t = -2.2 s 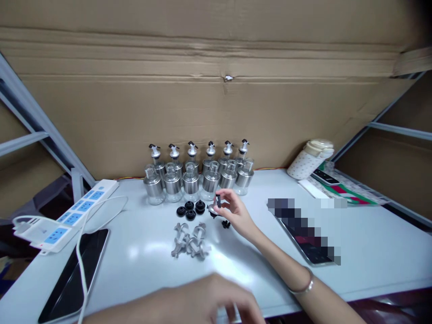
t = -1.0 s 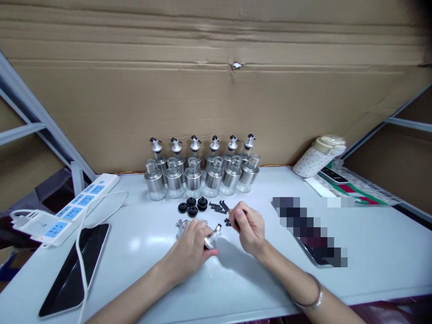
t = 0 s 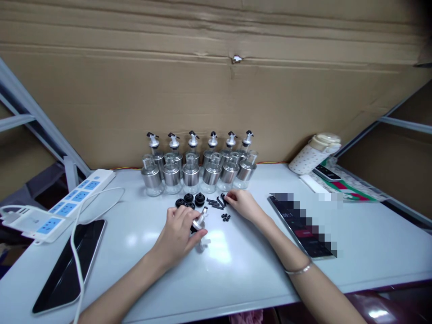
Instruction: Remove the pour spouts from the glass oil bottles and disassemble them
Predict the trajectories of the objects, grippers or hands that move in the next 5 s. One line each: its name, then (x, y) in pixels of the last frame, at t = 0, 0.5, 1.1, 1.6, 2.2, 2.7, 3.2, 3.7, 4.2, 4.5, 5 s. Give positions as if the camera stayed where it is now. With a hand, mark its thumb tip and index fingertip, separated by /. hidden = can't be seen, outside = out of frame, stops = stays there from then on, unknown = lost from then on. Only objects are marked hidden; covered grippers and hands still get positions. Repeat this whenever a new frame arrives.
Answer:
small black spout cap: (205, 208) (207, 209) (208, 214) (216, 208) (227, 206) (229, 212) (226, 215) (225, 216) hidden hidden hidden
right hand: (226, 198)/(225, 202) (224, 199)/(220, 197) (210, 209)/(207, 214) (215, 200)/(219, 215) (226, 208)/(229, 207) (234, 213)/(228, 214) (231, 223)/(225, 217) (229, 224)/(221, 216) (226, 227)/(218, 222) (227, 224)/(221, 223) (225, 220)/(220, 214)

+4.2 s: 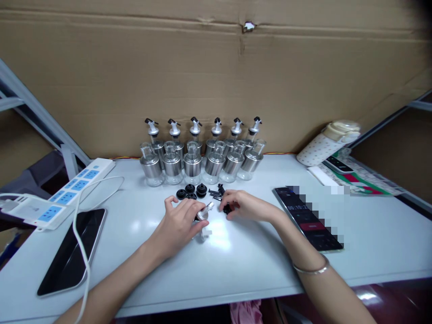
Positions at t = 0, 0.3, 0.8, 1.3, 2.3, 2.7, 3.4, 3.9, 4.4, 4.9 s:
black spout stopper: hidden hidden hidden hidden (203, 217) (200, 219) (216, 209) (214, 211) (216, 213) (216, 206)
left hand: (205, 216)/(204, 210) (204, 216)/(204, 210) (204, 216)/(204, 210) (205, 217)/(204, 209) (207, 221)/(202, 207) (199, 213)/(197, 210) (201, 211)/(200, 202) (206, 218)/(201, 214) (205, 225)/(194, 217) (197, 207)/(192, 221)
right hand: (228, 218)/(220, 213) (229, 215)/(223, 214) (227, 212)/(222, 205) (220, 206)/(215, 200) (210, 200)/(212, 206) (202, 221)/(203, 211) (214, 202)/(224, 216) (211, 207)/(225, 217) (211, 206)/(221, 219) (216, 209)/(210, 211)

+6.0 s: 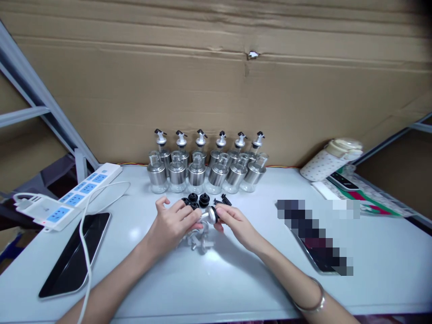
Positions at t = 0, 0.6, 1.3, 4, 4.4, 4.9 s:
silver pour spout: (209, 216) (203, 213) (185, 226) hidden hidden hidden
black spout stopper: (216, 215) (213, 215) (209, 197) hidden hidden hidden
glass oil bottle with steel sleeve: (252, 157) (252, 157) (252, 157) (364, 151) (271, 223) (227, 271)
silver pour spout with black stopper: (257, 141) (257, 141) (257, 141) outside (313, 175) (241, 236)
black spout lever: (261, 134) (261, 134) (261, 134) hidden (361, 153) (247, 228)
left hand: (201, 219)/(197, 215) (197, 209)/(192, 220) (190, 225)/(189, 229) outside/(248, 287) (241, 310)/(230, 233) (244, 312)/(242, 257)
right hand: (216, 208)/(218, 223) (214, 220)/(208, 213) (213, 200)/(209, 195) outside (318, 187)/(327, 169) (229, 249)/(227, 230)

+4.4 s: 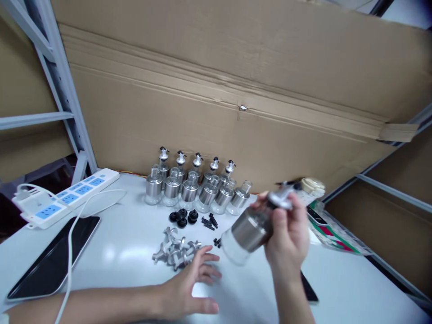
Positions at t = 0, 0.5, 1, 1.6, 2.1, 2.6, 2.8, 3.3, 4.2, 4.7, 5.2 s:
glass oil bottle with steel sleeve: (248, 232) (209, 277) (209, 273) (212, 272) (213, 273) (251, 219) (249, 213) (236, 188) stops
silver pour spout with black stopper: (280, 200) (224, 246) (216, 234) (226, 229) (239, 270) (280, 214) (269, 209) (251, 194) (214, 225) (206, 242) (205, 242)
black spout lever: (292, 184) (229, 234) (218, 223) (233, 220) (239, 273) (270, 216) (263, 210) (247, 195) (216, 223) (211, 230) (209, 230)
left hand: (218, 318)/(215, 249) (221, 323)/(223, 273) unknown
right hand: (280, 207)/(287, 195) (214, 254)/(214, 238) (209, 238)/(205, 236) (229, 230)/(218, 227) (217, 263)/(238, 265) (264, 207)/(281, 218) (260, 204)/(270, 211) (247, 191)/(254, 196) (205, 224)/(206, 227) (203, 248)/(201, 230) (203, 236)/(206, 230)

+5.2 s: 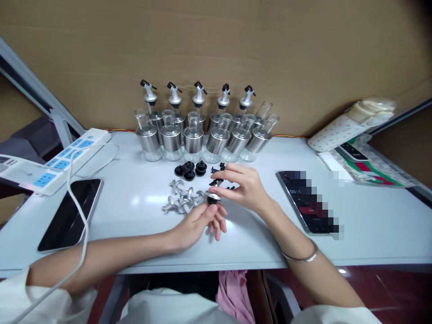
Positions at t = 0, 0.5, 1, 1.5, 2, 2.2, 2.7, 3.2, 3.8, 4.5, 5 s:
silver pour spout with black stopper: (213, 195) (212, 199) (213, 204) (215, 211) (217, 212) (217, 212) (218, 212) (217, 211) (216, 211) stops
black spout lever: (217, 183) (217, 186) (216, 191) (224, 197) (234, 171) (236, 173) (229, 172) (226, 170) hidden hidden hidden
small black spout cap: hidden hidden hidden hidden (222, 199) (222, 199) (223, 199) (221, 195) (217, 193) (240, 172) (236, 173)
left hand: (219, 203)/(223, 216) (213, 207)/(223, 220) (207, 197)/(216, 229) (219, 208)/(215, 231) (219, 210)/(217, 231) (219, 209)/(217, 231) (218, 209)/(217, 231) (215, 204)/(217, 228) (214, 202)/(215, 226) (216, 208)/(217, 231) (216, 208)/(217, 231)
right hand: (210, 189)/(213, 182) (211, 195)/(214, 186) (204, 208)/(213, 191) (231, 185)/(227, 197) (241, 166)/(243, 175) (238, 169)/(244, 177) (233, 173)/(232, 175) (227, 169)/(222, 171) (217, 194)/(216, 198) (235, 167)/(242, 181) (233, 176)/(235, 176)

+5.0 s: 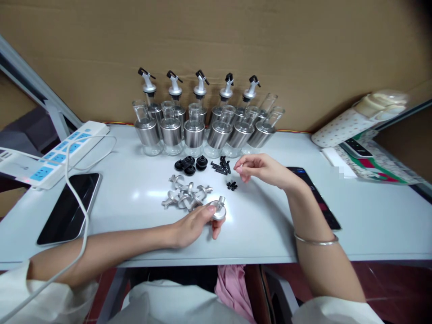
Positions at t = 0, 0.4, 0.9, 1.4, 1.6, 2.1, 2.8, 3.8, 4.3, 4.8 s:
silver pour spout with black stopper: (218, 210) (219, 210) (218, 210) (219, 210) (219, 210) (219, 210) (219, 210) (219, 210) (220, 208) (215, 200)
small black spout cap: (238, 167) (235, 178) (231, 182) (231, 184) (231, 184) hidden hidden hidden hidden hidden
left hand: (217, 204)/(218, 227) (218, 203)/(219, 227) (217, 203)/(218, 226) (218, 203)/(219, 226) (218, 203)/(218, 226) (218, 203)/(219, 225) (217, 203)/(218, 227) (218, 203)/(219, 226) (216, 201)/(219, 225) (210, 194)/(224, 221)
right hand: (234, 171)/(237, 171) (236, 179)/(233, 179) (240, 182)/(228, 184) (235, 190)/(227, 184) (234, 189)/(227, 184) (228, 193)/(225, 189) (237, 192)/(228, 182) (233, 191)/(226, 186) (230, 178)/(225, 176) (215, 200)/(214, 191)

